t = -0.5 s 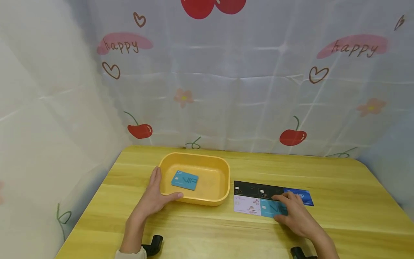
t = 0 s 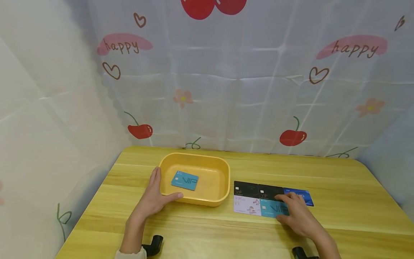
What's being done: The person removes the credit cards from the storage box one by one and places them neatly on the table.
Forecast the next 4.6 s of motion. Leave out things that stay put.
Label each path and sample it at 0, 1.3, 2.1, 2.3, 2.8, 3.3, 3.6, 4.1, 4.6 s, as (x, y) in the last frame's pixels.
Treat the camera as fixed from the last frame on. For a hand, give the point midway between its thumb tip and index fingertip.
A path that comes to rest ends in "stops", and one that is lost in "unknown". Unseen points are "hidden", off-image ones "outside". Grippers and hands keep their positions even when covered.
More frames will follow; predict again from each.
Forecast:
right hand: (276, 208) (262, 197) (218, 184) (210, 182) (196, 178) (188, 177) (184, 176) (184, 179) (187, 182)

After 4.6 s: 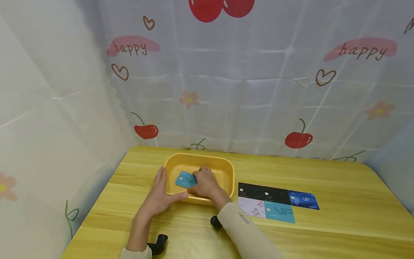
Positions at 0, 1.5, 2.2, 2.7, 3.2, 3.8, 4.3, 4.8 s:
teal VIP card: (188, 180) (188, 180) (186, 181) (189, 174) (198, 181) (207, 189) (216, 192) (238, 200)
right hand: (191, 183) (192, 180) (190, 181) (192, 175) (201, 181) (209, 189) (218, 193) (239, 200)

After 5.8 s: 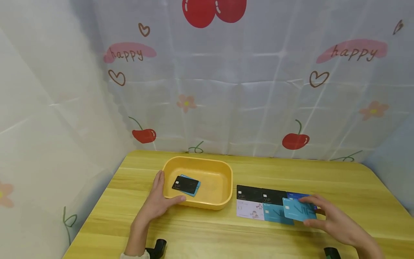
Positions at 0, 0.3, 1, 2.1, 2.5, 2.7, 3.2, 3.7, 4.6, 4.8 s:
teal VIP card: (299, 210) (303, 217) (309, 220) stops
right hand: (301, 212) (306, 217) (310, 220) (308, 215) (310, 206) (311, 208) (311, 207) (298, 195) (241, 192) (229, 190)

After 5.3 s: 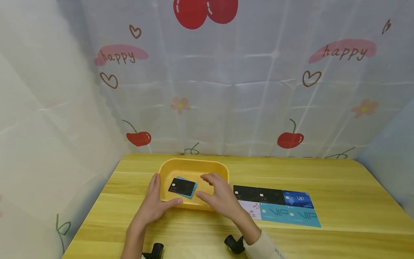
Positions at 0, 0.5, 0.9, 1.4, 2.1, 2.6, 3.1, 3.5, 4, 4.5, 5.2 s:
black VIP card: (182, 187) (182, 187) (182, 187) (182, 187) (182, 186) (181, 186) (181, 186) (180, 184) (179, 181) (195, 189) (212, 207)
right hand: (200, 185) (186, 180) (180, 182) (182, 186) (185, 189) (185, 187) (184, 185) (182, 184) (182, 182) (197, 190) (213, 208)

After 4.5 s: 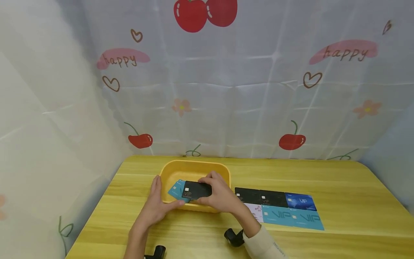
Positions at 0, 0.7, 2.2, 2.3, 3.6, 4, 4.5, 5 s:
black VIP card: (197, 191) (213, 209) (250, 230) stops
right hand: (199, 192) (214, 211) (250, 233) (250, 234) (249, 234) (247, 230) (243, 218) (239, 208)

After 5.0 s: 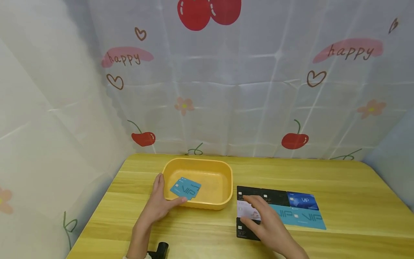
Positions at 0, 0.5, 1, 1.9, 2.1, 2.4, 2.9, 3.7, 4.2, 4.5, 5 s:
right hand: (241, 206) (221, 197) (194, 186) (183, 184) (183, 188) (184, 190) (188, 187) (186, 186) stops

